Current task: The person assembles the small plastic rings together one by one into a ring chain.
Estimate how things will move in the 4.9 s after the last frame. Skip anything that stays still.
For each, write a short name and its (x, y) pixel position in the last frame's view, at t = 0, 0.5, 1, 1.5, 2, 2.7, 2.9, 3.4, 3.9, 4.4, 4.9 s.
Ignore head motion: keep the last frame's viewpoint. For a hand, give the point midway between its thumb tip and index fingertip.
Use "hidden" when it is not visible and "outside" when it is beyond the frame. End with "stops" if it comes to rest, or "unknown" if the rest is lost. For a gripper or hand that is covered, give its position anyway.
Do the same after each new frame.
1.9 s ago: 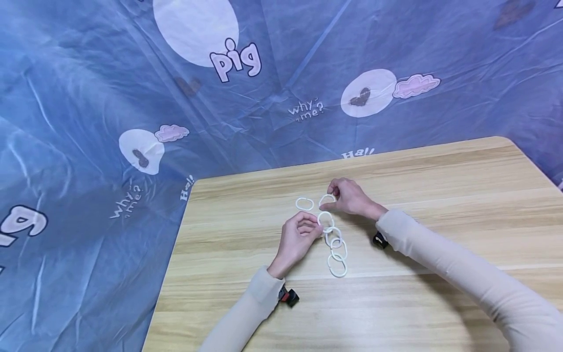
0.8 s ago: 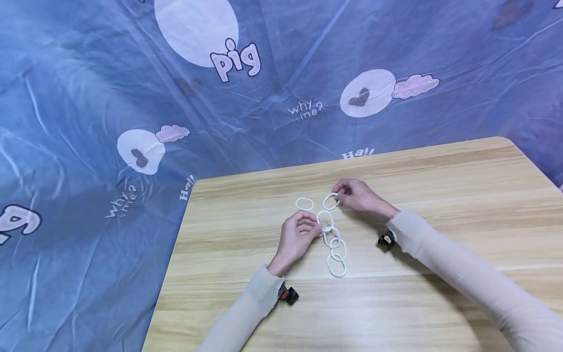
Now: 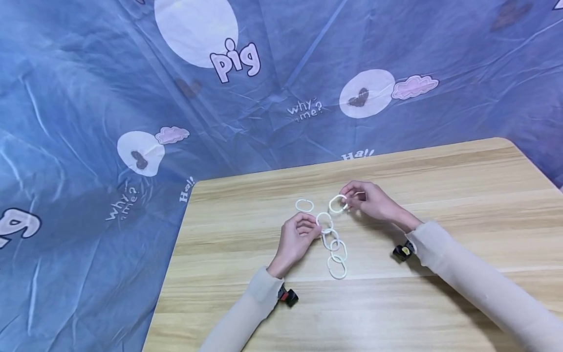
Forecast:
white plastic ring chain: (333, 245) (333, 245) (333, 244) (335, 241) (335, 241) (335, 243) (334, 243) (333, 242) (338, 235) stops
left hand: (326, 227) (325, 228) (325, 227) (327, 225) (330, 223) (329, 223) (327, 221) (327, 212) (332, 208) (328, 210) (328, 211)
right hand: (350, 200) (347, 205) (345, 208) (343, 208) (342, 208) (342, 204) (341, 204) (338, 205) (339, 200) (335, 191) (332, 191)

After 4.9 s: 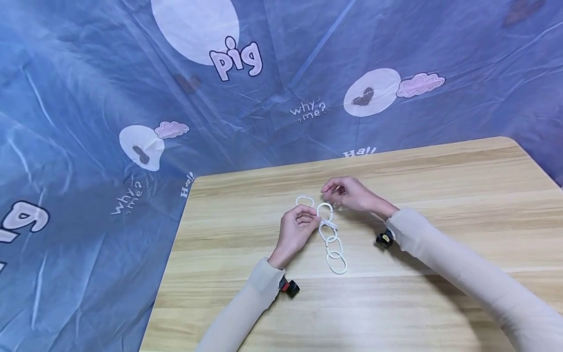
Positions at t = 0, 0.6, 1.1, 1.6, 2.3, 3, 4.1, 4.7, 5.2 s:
white plastic ring: (304, 202) (304, 202) (304, 202) (304, 202) (309, 197) (322, 189) (334, 186) (330, 194) (326, 200)
right hand: (331, 197) (324, 202) (312, 203) (307, 204) (308, 199) (326, 183) (347, 182) (345, 192) (339, 198)

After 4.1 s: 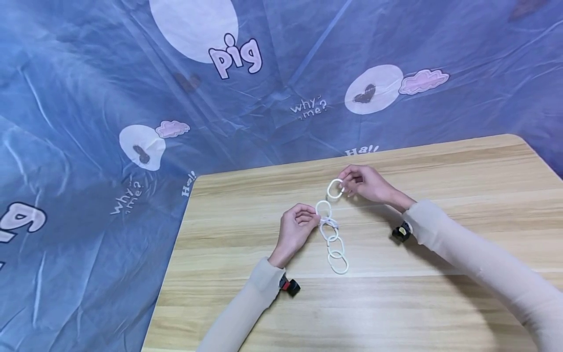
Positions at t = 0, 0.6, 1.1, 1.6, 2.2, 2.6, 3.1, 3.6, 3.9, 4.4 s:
white plastic ring: (323, 209) (319, 213) (320, 213) (320, 213) (323, 209) (325, 207) (331, 212) (333, 211) stops
white plastic ring: (335, 189) (331, 198) (326, 205) (323, 207) (322, 204) (325, 198) (328, 199) (331, 197) (333, 196) (336, 197)
left hand: (324, 216) (320, 220) (321, 220) (322, 219) (325, 215) (325, 213) (325, 218) (331, 245) (336, 251) (342, 253)
right hand: (349, 184) (346, 194) (340, 201) (336, 203) (337, 200) (339, 194) (342, 195) (345, 193) (347, 192) (352, 192)

